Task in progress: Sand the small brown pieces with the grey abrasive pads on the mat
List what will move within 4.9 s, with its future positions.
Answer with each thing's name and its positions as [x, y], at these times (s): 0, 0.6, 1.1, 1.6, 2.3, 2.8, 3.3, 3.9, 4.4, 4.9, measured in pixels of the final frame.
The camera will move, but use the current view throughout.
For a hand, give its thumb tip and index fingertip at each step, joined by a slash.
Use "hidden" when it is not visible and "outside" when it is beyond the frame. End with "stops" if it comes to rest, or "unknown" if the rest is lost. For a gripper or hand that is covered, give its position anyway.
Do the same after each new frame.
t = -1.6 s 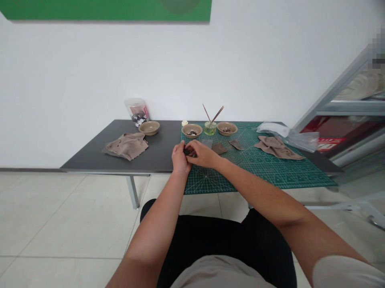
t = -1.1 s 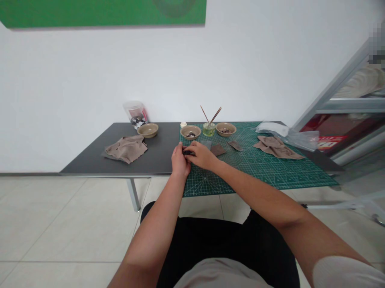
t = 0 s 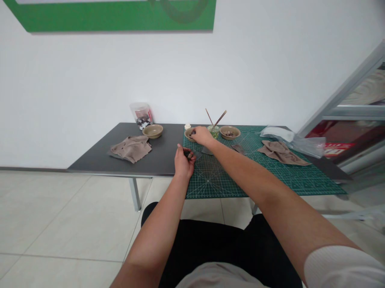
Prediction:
left hand: [179, 142]/[185, 150] [175, 143]/[185, 151] [176, 143]/[189, 147] [179, 143]/[192, 147] [178, 143]/[191, 148] [187, 146]/[192, 146] [187, 144]/[188, 146] [186, 144]/[188, 148] [185, 144]/[188, 147] [193, 152]/[189, 148]
right hand: [192, 135]/[192, 134] [189, 136]/[193, 134] [184, 150]/[183, 149] [188, 153]/[184, 150] [189, 153]/[186, 149] [187, 134]/[187, 129] [188, 134]/[187, 132] [191, 154]/[188, 150] [187, 148]/[185, 148] [191, 134]/[191, 134]

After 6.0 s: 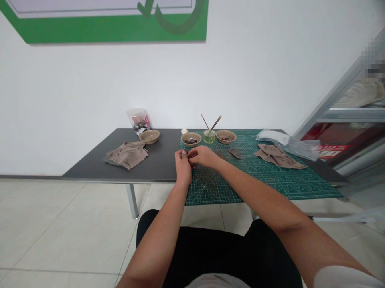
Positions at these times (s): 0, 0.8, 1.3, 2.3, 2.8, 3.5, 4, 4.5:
small dark brown pieces (handful): [189, 158] [184, 162] [181, 160] [179, 159] [183, 159] [182, 157] [181, 156] [187, 157]
left hand: [184, 149]/[185, 150] [177, 153]/[182, 160] [168, 155]/[175, 154] [173, 154]/[178, 156] [184, 160]/[181, 156] unknown
right hand: [190, 162]/[185, 161] [184, 139]/[183, 138] [186, 165]/[178, 163] [177, 157]/[177, 155] [187, 140]/[186, 139] [177, 159]/[177, 158] [178, 156]/[183, 153] [186, 140]/[189, 137]

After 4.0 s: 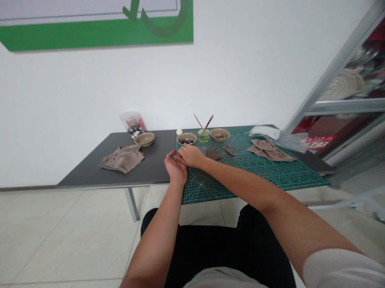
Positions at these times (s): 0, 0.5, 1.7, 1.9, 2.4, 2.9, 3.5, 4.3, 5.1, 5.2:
small dark brown pieces (handful): [177, 157] [183, 158] [199, 162] [193, 159] [195, 159] [194, 159] [195, 159] [194, 160] [198, 157] [200, 156]
worn grey-brown abrasive pad: [230, 150] [230, 150] [230, 150] [230, 150] [228, 150] [226, 150] [233, 149] [238, 145] [214, 153] [213, 153]
left hand: [168, 154]/[174, 152] [181, 155]/[181, 153] [203, 163]/[203, 161] [200, 160]/[200, 157] [200, 161]/[200, 157] [199, 161]/[199, 157] [200, 161]/[199, 158] [200, 162]/[199, 158] [204, 160]/[203, 157] [206, 160]/[204, 157]
right hand: [174, 157]/[179, 154] [182, 141]/[185, 138] [205, 161]/[206, 160] [215, 153]/[213, 152] [224, 157]/[222, 153] [227, 154]/[229, 149] [235, 150]/[231, 150] [240, 147]/[237, 143] [213, 148]/[213, 147] [211, 149]/[211, 149]

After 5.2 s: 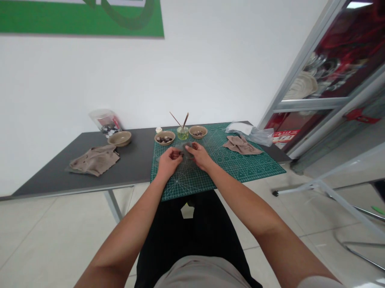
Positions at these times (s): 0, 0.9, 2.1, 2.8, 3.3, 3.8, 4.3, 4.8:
left hand: [182, 157]/[180, 155] [181, 160]/[181, 162] [182, 157]/[181, 155] [181, 162]/[180, 163] [181, 161]/[181, 164] [184, 160]/[181, 161] stops
right hand: [185, 146]/[187, 147] [181, 157]/[185, 154] [186, 151]/[187, 150] [180, 157]/[182, 156] [180, 158]/[182, 158] [182, 157]/[184, 158] stops

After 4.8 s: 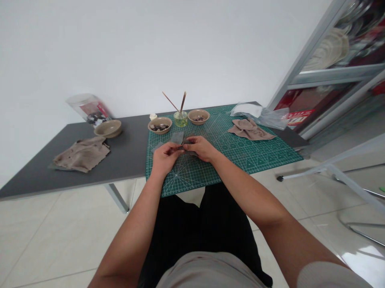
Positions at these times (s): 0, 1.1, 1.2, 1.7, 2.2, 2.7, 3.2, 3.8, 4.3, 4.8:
right hand: [182, 148]/[182, 147] [181, 150]/[181, 150] [180, 151]/[181, 149] [180, 151]/[181, 151] [182, 142]/[184, 141] [180, 144]/[180, 144] [180, 146]/[182, 146] [180, 144]/[183, 146] [182, 139]/[184, 139] [182, 142]/[184, 140]

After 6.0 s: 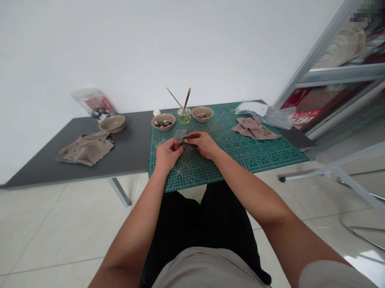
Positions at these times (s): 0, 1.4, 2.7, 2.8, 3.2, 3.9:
small dark brown pieces (handful): [179, 144] [171, 144] hidden hidden hidden [179, 154]
worn grey-brown abrasive pad: [189, 142] [182, 151] [189, 150] [190, 151] [188, 151] [187, 156]
left hand: [182, 147]/[181, 146] [177, 143]/[176, 141] [188, 155]/[190, 151] [188, 155]/[190, 151] [187, 155]/[188, 149] [181, 154]/[185, 149]
right hand: [183, 141]/[184, 138] [183, 153]/[180, 144] [193, 156]/[191, 156] [193, 155]/[190, 155] [193, 156]/[190, 156] [201, 139]/[202, 138]

